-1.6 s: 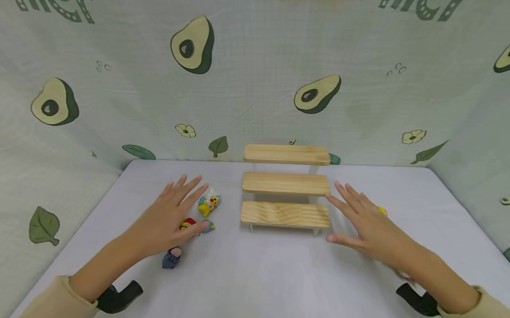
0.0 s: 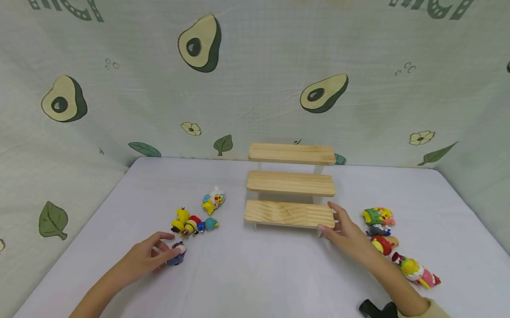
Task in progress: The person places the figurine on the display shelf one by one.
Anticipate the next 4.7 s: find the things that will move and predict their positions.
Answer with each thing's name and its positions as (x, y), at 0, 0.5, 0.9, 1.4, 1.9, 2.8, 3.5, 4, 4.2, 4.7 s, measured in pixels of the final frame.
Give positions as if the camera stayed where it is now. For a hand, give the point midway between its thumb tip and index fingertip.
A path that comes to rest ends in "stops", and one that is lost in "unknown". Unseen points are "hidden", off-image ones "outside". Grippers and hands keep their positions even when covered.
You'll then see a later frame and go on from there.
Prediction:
purple-gray donkey figurine: (177, 254) (179, 256) (178, 258) (178, 260) (196, 256) (246, 231) (285, 208) (307, 208) (314, 209) (316, 212)
left hand: (175, 248) (180, 254) (182, 255) (181, 256) (198, 255) (247, 230) (286, 208) (311, 207) (318, 209) (322, 211)

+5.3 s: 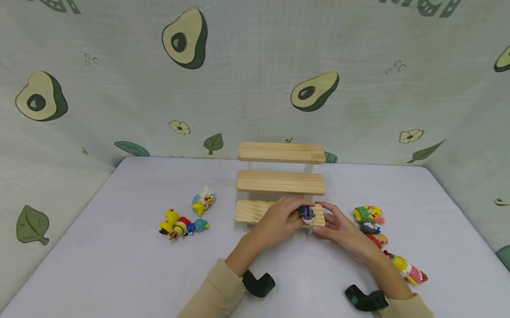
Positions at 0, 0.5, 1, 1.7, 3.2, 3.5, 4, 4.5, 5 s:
left hand: (313, 215) (314, 212) (308, 211) (262, 208) (160, 212) (170, 219) (175, 221) stops

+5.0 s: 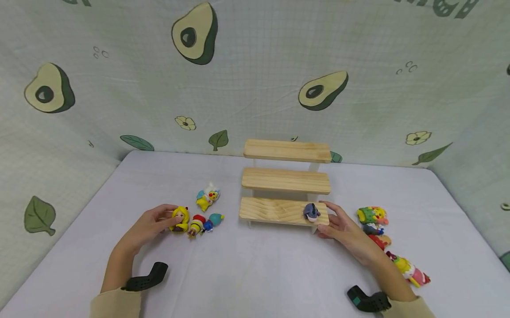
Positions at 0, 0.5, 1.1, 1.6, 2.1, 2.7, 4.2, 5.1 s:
yellow-haired girl figurine: (180, 219) (178, 215) (192, 209) (213, 206) (250, 213) (254, 210) (272, 208) (283, 208)
left hand: (179, 216) (178, 211) (193, 205) (217, 201) (241, 210) (248, 208) (270, 204) (285, 209)

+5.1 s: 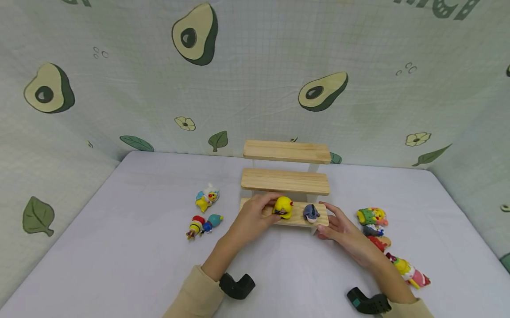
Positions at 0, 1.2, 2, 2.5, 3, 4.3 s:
left hand: (284, 210) (284, 210) (283, 210) (281, 209) (282, 209) (217, 219)

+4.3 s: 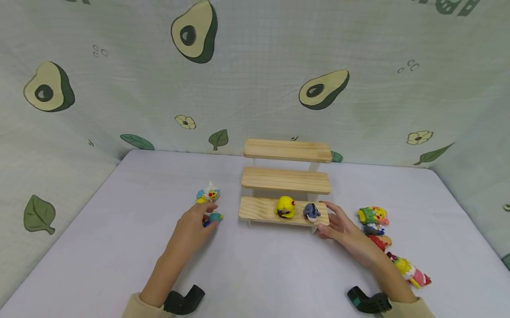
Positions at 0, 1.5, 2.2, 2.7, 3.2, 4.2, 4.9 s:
blue figurine with teal hat: (213, 219) (213, 221) (213, 212) (220, 207) (230, 205) (259, 203) (258, 204)
left hand: (217, 218) (217, 223) (218, 215) (222, 209) (232, 207) (261, 202) (257, 204)

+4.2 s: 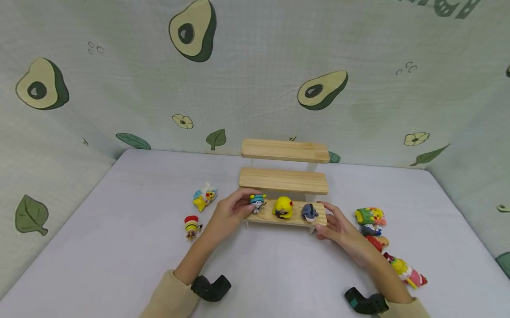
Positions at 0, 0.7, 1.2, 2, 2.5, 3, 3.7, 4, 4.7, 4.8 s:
left hand: (259, 202) (255, 204) (254, 205) (259, 207) (258, 205) (248, 203) (208, 197) (196, 208) (193, 213) (194, 208)

